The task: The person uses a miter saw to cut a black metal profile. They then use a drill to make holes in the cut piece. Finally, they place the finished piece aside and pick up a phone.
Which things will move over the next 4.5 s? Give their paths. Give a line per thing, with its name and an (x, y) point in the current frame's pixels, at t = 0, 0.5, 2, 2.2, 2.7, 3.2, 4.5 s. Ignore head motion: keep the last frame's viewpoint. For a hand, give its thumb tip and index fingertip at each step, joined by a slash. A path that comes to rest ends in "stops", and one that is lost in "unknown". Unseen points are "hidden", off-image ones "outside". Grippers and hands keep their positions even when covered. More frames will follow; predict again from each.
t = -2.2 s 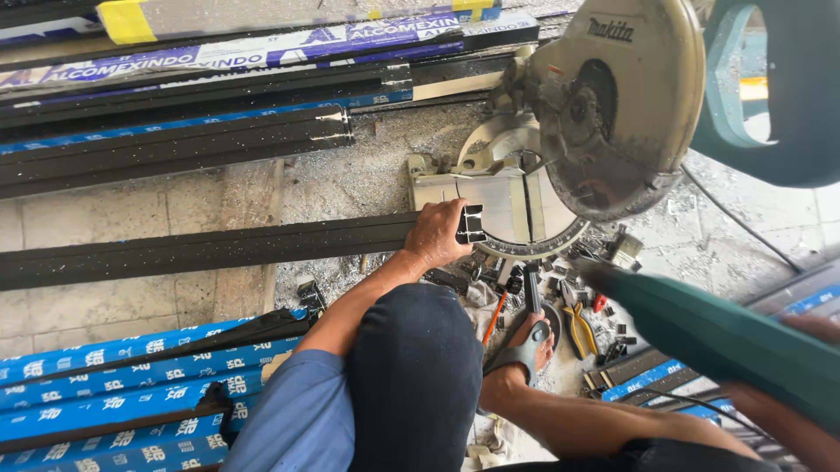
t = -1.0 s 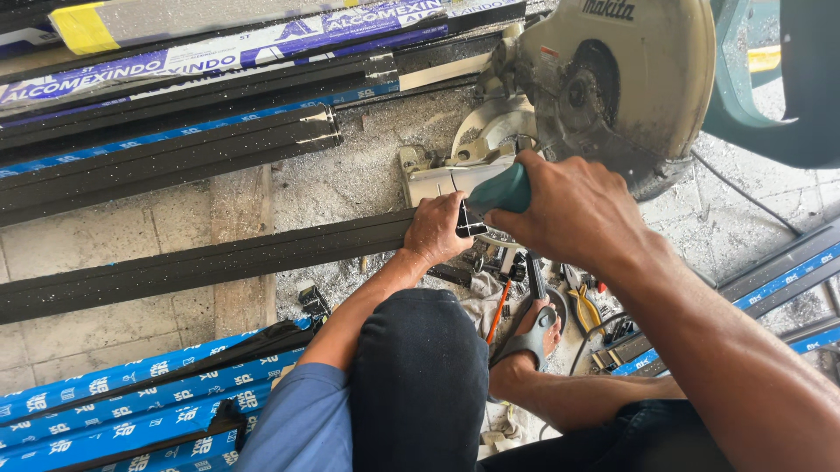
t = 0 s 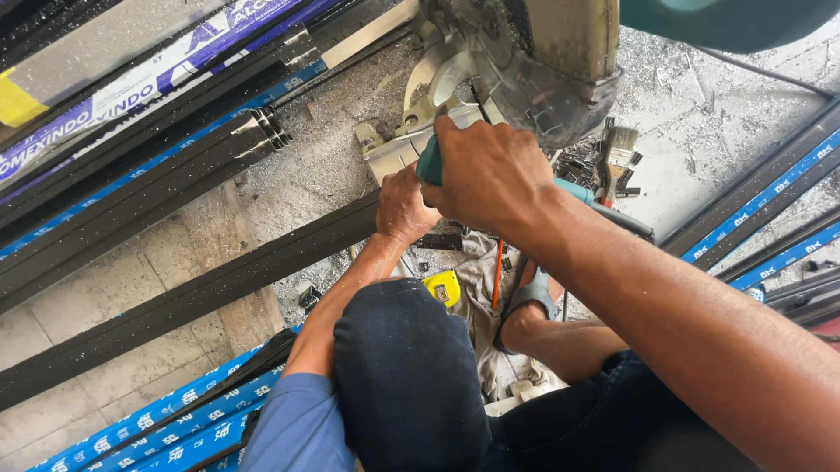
teal corded drill: (499, 177) (500, 178) (504, 175) (503, 174) (527, 187) (515, 192) (514, 197)
right hand: (427, 195)/(449, 155) (425, 195)/(452, 153) (434, 196)/(448, 162) (437, 197)/(448, 160) (453, 224)/(468, 167) (449, 227)/(460, 181) (446, 226)/(453, 182)

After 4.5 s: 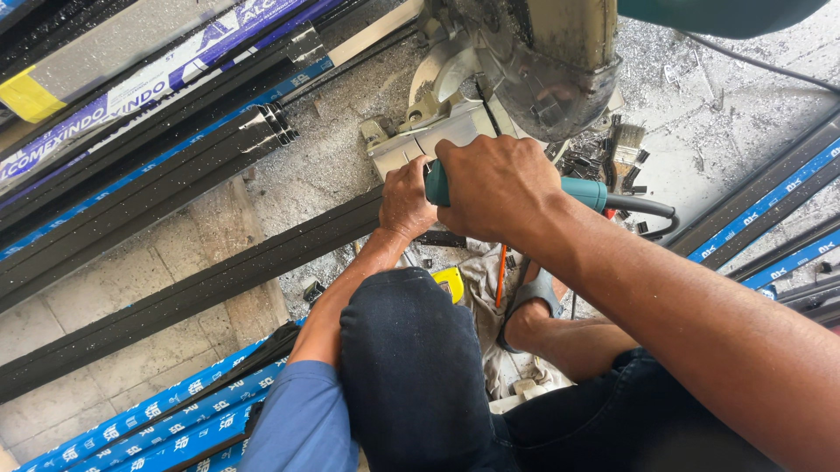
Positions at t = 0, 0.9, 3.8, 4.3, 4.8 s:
long black metal profile: (220, 281) (222, 282) hidden outside outside

